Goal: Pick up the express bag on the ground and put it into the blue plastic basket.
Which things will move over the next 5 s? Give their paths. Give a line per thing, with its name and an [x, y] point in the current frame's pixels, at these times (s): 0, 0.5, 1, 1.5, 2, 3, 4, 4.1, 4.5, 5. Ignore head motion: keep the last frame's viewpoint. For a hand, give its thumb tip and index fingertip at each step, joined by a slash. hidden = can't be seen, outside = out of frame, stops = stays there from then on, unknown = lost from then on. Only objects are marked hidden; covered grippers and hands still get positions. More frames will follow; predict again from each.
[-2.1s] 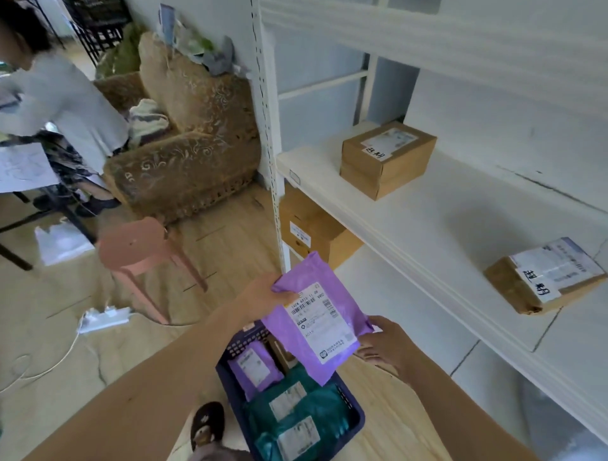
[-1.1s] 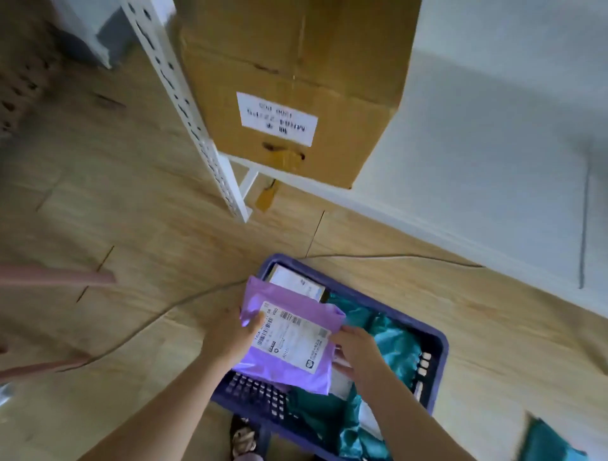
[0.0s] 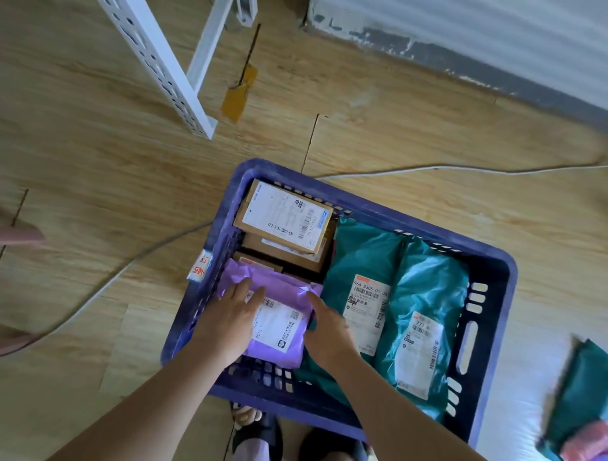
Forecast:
left hand: [241, 330]/[258, 290] [298, 277]/[313, 232] unknown
right hand: [315, 331]/[305, 287] [376, 311]/[348, 290] unknown

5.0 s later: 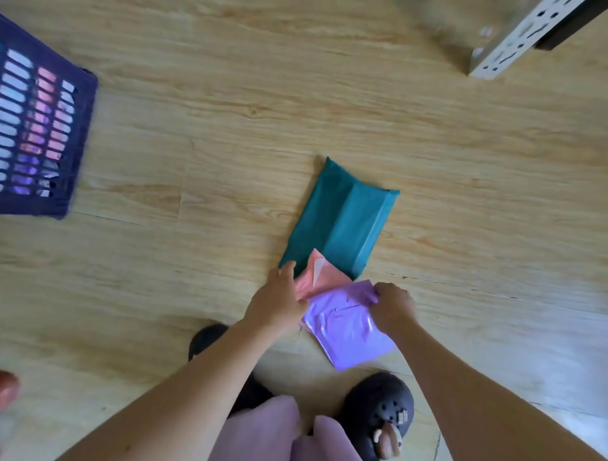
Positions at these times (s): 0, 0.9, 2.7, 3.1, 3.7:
pink express bag: [319, 278] [185, 146] hidden hidden outside

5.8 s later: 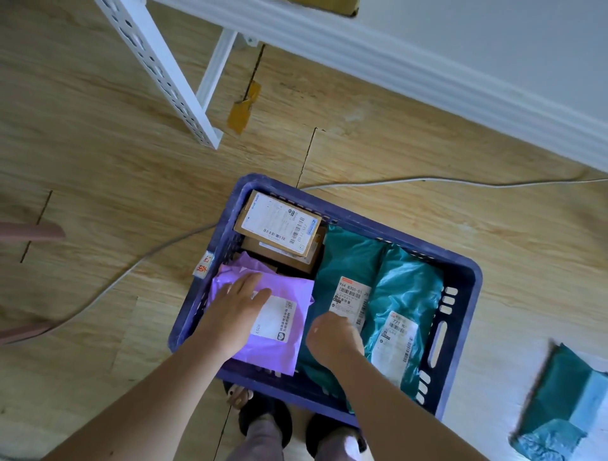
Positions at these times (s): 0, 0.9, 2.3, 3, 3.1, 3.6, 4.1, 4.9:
purple express bag with yellow-marked label: [263, 318] [250, 298] stops
teal express bag: [561, 406] [561, 406] [561, 406] [561, 406] [561, 406] [561, 406] outside outside

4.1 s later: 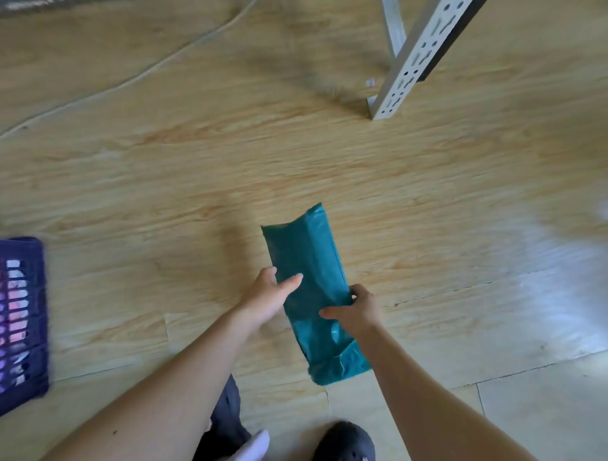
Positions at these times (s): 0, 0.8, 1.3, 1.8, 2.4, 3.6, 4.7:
teal express bag: [314, 293] [158, 112] hidden hidden hidden outside outside

